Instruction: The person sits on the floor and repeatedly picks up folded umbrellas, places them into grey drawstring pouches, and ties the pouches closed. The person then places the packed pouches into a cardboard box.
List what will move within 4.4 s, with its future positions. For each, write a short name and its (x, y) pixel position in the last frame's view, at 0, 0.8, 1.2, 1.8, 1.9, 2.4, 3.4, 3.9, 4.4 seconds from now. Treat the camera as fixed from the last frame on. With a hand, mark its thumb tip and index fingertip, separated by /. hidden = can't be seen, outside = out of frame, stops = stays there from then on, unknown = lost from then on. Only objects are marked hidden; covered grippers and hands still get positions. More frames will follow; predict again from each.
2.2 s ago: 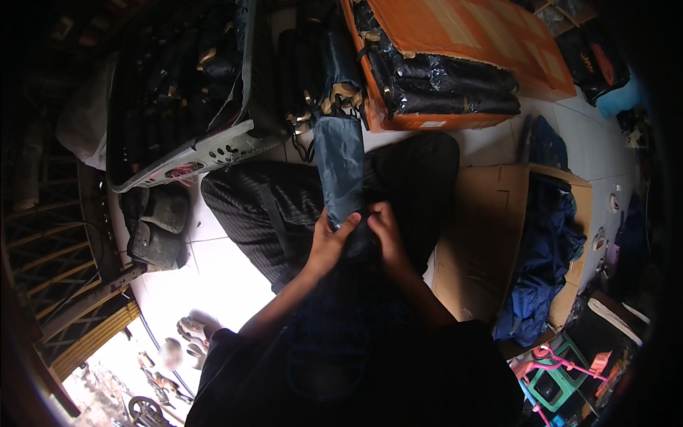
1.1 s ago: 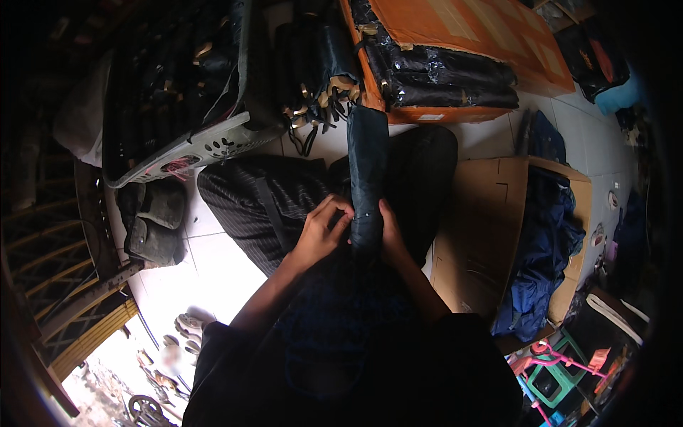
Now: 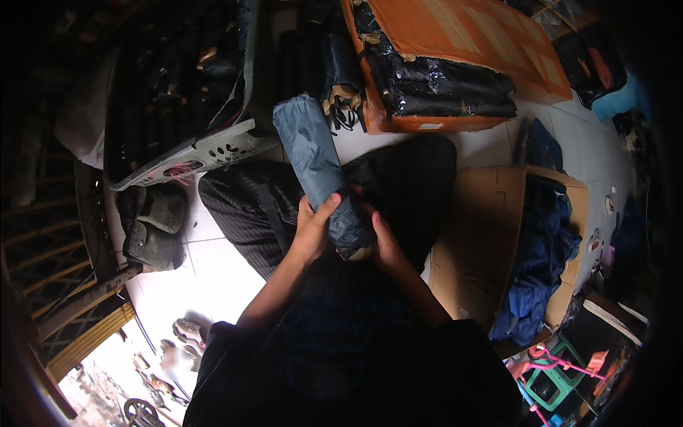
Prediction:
grey umbrella pouch: (316, 163) (311, 156) (305, 159) (293, 134) (313, 127) (326, 120) (303, 116) (311, 117) (293, 127)
folded umbrella with wooden handle: (330, 194) (324, 183) (323, 183) (309, 161) (325, 156) (335, 150) (318, 138) (318, 134) (304, 140)
left hand: (339, 198)/(344, 184) (364, 206)/(360, 193) (352, 202)/(346, 184) (330, 174)/(312, 139) (337, 190)/(305, 146) (340, 182)/(336, 177) (334, 177)/(326, 142) (358, 194)/(346, 171) (362, 197)/(352, 163)
right hand: (364, 218)/(351, 202) (357, 223)/(360, 194) (350, 217)/(364, 191) (349, 195)/(338, 191) (350, 194)/(344, 190) (355, 183)/(355, 186) (354, 194)/(360, 172) (353, 193)/(342, 176) (349, 195)/(341, 170)

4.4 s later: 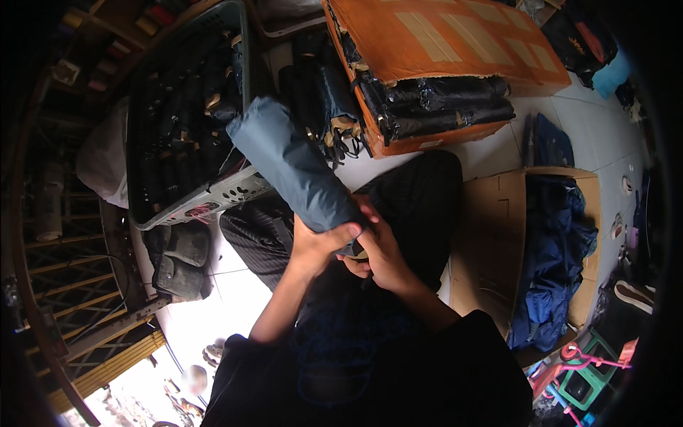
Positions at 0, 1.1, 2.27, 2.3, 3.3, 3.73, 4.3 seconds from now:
grey umbrella pouch: (292, 167) (338, 181) (331, 90) stops
folded umbrella with wooden handle: (302, 179) (339, 190) hidden hidden hidden hidden hidden
bunch of grey pouches: hidden hidden hidden hidden (603, 237) (574, 268) (578, 300)
left hand: (356, 227)/(347, 195) (353, 221)/(355, 209) (310, 208)/(319, 199) (312, 207)/(322, 197) (344, 208)/(350, 200) (350, 211)/(356, 203) (362, 216)/(369, 208)
right hand: (349, 224)/(342, 201) (355, 228)/(348, 210) (477, 182)/(480, 175) (500, 191)/(501, 184) (616, 246)/(616, 248) (586, 252)/(585, 244) (606, 265)/(600, 262)

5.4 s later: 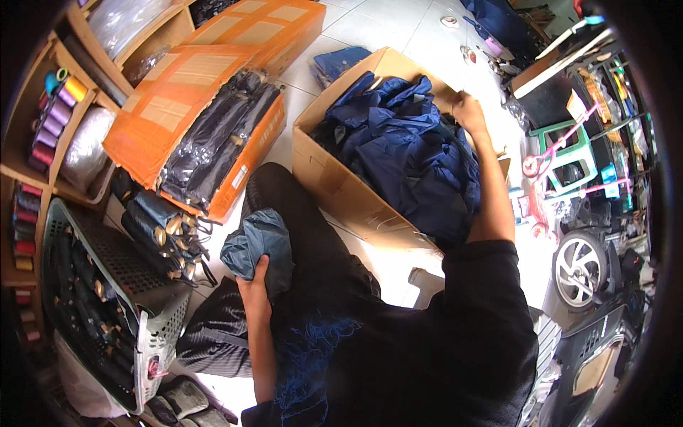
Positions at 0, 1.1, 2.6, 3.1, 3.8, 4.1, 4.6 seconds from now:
bunch of grey pouches: (259, 248) (267, 256) (247, 269) stops
grey umbrella pouch: hidden hidden hidden hidden (348, 104) (247, 226) (196, 311)
left hand: (263, 258)/(249, 251) (269, 265)/(261, 255) (215, 299)/(211, 297) (223, 284)/(220, 284) (230, 295)/(225, 296) (234, 302)/(225, 307) (222, 318)/(215, 322)
right hand: (447, 104)/(446, 96) (471, 89)/(467, 79) (246, 252)/(231, 234) (383, 176)/(379, 172) (373, 103)/(373, 93) (308, 236)/(309, 227) (224, 318)/(205, 301)

